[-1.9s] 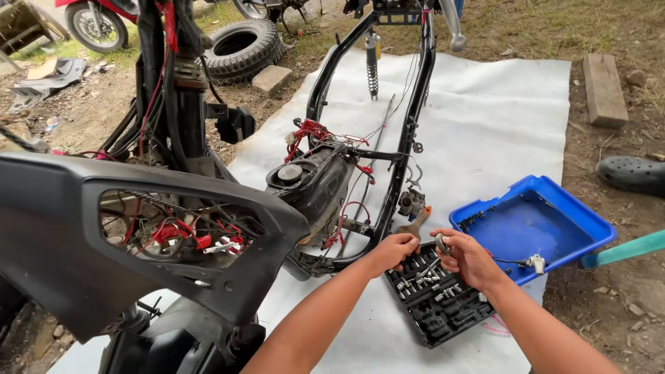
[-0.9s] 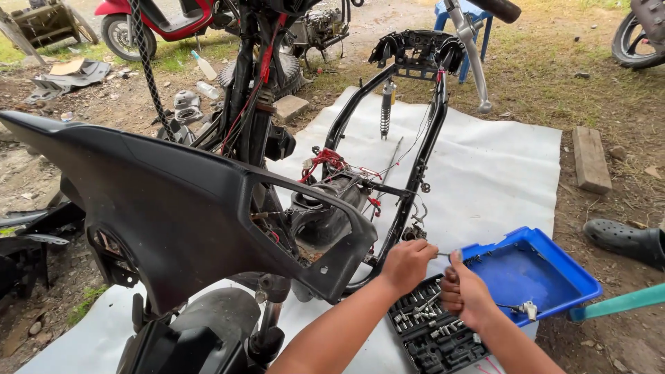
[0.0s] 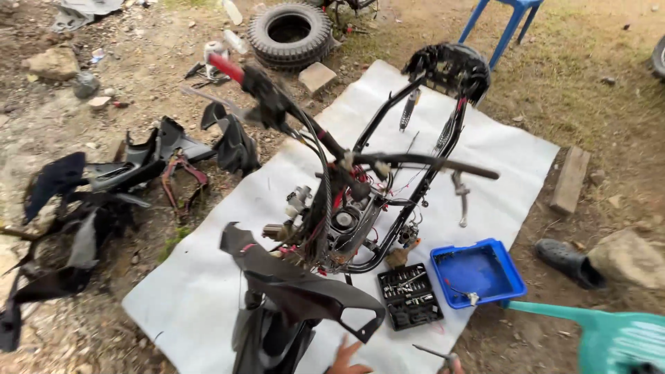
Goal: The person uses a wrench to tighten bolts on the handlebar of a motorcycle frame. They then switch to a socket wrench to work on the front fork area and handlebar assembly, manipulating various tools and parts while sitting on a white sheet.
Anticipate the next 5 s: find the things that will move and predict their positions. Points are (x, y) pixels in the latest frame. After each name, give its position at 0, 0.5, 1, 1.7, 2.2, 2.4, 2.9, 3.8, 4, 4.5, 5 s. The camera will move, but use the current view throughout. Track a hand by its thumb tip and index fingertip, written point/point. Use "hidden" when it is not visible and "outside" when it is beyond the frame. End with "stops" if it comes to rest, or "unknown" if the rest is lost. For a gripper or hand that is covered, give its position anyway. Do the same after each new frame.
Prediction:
ratchet socket wrench with extension: (427, 338) outside outside outside outside outside (113, 346) (158, 313) (176, 274) (172, 249) (222, 225)
motorcycle handlebar assembly with red grip: (348, 159) (348, 159) (348, 159) (348, 159) (348, 159) (348, 159) (362, 174) (371, 183) (374, 184) (361, 194) (377, 202)
left hand: (374, 372)/(377, 360) outside outside outside (14, 331)/(37, 305) (20, 198)/(39, 167) (176, 110)/(191, 34) (212, 109)/(239, 64) (199, 104)/(223, 85) (190, 100)/(205, 91) (190, 127)/(225, 89)

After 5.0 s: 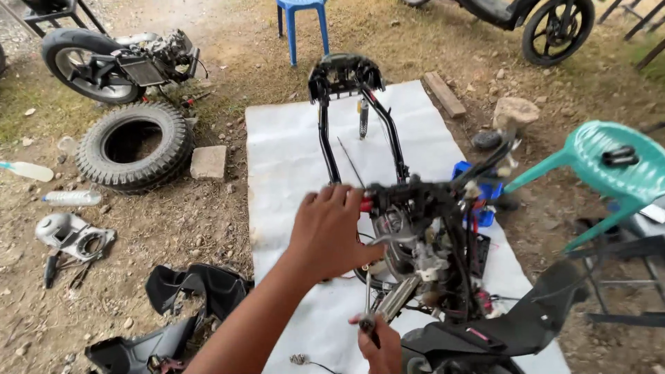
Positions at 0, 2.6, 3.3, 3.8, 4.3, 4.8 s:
ratchet socket wrench with extension: (367, 323) (378, 258) (377, 255) (377, 256) (373, 254) (380, 249)
motorcycle handlebar assembly with red grip: (455, 192) (446, 167) (447, 166) (449, 166) stops
left hand: (377, 258)/(355, 207) (343, 228)/(351, 224) (341, 228)/(350, 221) (338, 226)/(351, 215) (344, 231)/(357, 221) (342, 227)/(354, 213)
right hand: (364, 330)/(359, 320) (385, 249)/(374, 250) (384, 246)/(374, 248) (384, 247)/(374, 249) (378, 246)/(369, 248) (377, 240)/(372, 240)

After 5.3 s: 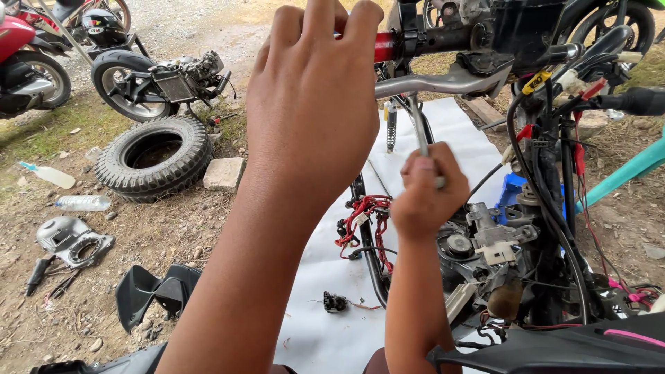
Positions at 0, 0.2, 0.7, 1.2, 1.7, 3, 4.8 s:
ratchet socket wrench with extension: (434, 180) (431, 180) (418, 181) (425, 180) (441, 171) (407, 191) (427, 186)
motorcycle handlebar assembly with red grip: (540, 69) (541, 68) (537, 70) (536, 70) (540, 76) (544, 79) (553, 92)
left hand: (348, 70)/(365, 25) (348, 66)/(373, 16) (349, 67)/(376, 16) (341, 69)/(371, 12) (348, 66)/(373, 19) (345, 78)/(363, 43) (350, 95)/(371, 62)
right hand: (428, 156)/(413, 170) (424, 155)/(409, 171) (412, 156)/(399, 170) (413, 152)/(416, 171) (465, 140)/(444, 163) (427, 163)/(426, 171) (426, 152)/(407, 175)

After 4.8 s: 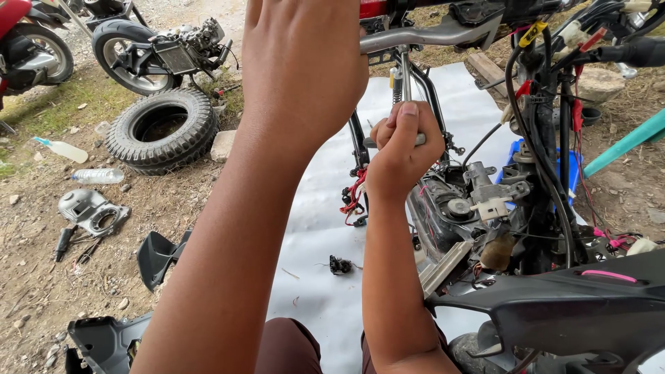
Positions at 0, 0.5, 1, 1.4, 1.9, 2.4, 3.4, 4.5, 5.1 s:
ratchet socket wrench with extension: (415, 138) (416, 138) (411, 140) (405, 143) (400, 145) (402, 144) (411, 144) (396, 142) (396, 140)
motorcycle handlebar assembly with red grip: (537, 26) (536, 24) (525, 26) (511, 24) (504, 28) (506, 28) (516, 27) (528, 33) (540, 25)
left hand: (331, 42)/(349, 3) (326, 38)/outside (329, 46)/outside (337, 40)/outside (331, 39)/outside (329, 46)/outside (334, 39)/outside (349, 42)/outside (344, 48)/outside
right hand: (412, 103)/(394, 128) (412, 103)/(395, 131) (408, 105)/(389, 129) (401, 107)/(383, 128) (396, 107)/(381, 131) (397, 108)/(390, 132) (407, 107)/(401, 129) (418, 106)/(404, 133) (418, 103)/(402, 134)

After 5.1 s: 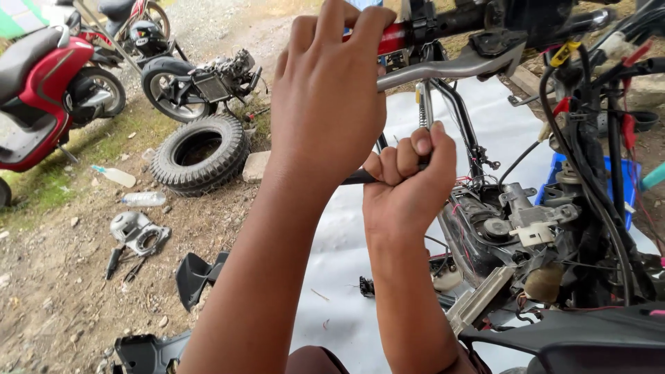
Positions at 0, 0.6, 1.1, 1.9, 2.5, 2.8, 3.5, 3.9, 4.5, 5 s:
ratchet socket wrench with extension: (420, 162) (424, 161) (437, 162) (444, 166) (445, 166) (442, 166) (445, 164) (423, 171) stops
motorcycle handlebar assembly with red grip: (569, 44) (568, 48) (566, 54) (567, 55) (569, 52) (570, 54) (552, 59) (549, 62) (527, 66) (529, 65)
left hand: (364, 75)/(384, 17) (354, 76)/(384, 11) (365, 74)/(375, 26) (367, 78)/(385, 13) (370, 72)/(385, 7) (373, 72)/(386, 8) (365, 81)/(379, 22) (366, 82)/(383, 22) (349, 80)/(374, 25) (345, 81)/(371, 24)
right hand: (441, 125)/(425, 156) (447, 123)/(444, 150) (453, 124)/(438, 157) (442, 125)/(427, 163) (442, 127)/(424, 161) (439, 128)/(424, 162) (439, 125)/(433, 155) (420, 128)/(413, 157) (419, 128)/(404, 162) (418, 131)/(408, 162)

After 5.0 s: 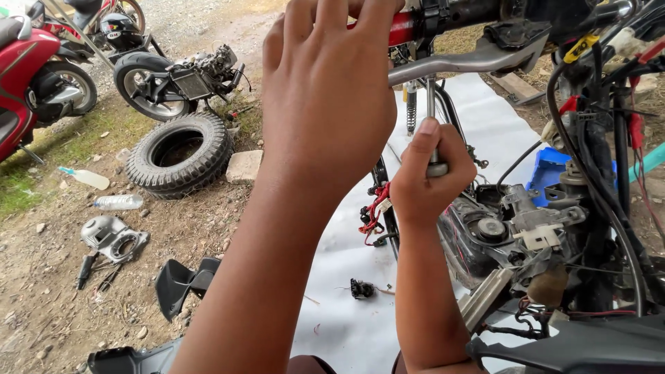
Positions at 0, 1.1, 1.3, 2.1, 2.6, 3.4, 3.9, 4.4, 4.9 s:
ratchet socket wrench with extension: (435, 167) (427, 215) (414, 234) (404, 243) (397, 250) (396, 308) (506, 307) outside outside
motorcycle handlebar assembly with red grip: (583, 38) (574, 65) (558, 67) (541, 70) (557, 58) (610, 50) (621, 62) (641, 57) (603, 15)
left hand: (360, 62)/outside (353, 76)/(353, 66) (345, 80)/(346, 66) (335, 54)/(336, 54) (338, 69)/(333, 56) (369, 86)/(360, 31) (373, 88)/(363, 24) (423, 74)/(392, 76) (400, 27)/(372, 62)
right hand: (433, 122)/(419, 156) (444, 201)/(418, 200) (421, 221)/(407, 220) (407, 232)/(397, 234) (399, 236)/(389, 240) (410, 329)/(376, 287) (515, 329)/(470, 271) outside/(636, 213) outside/(613, 226)

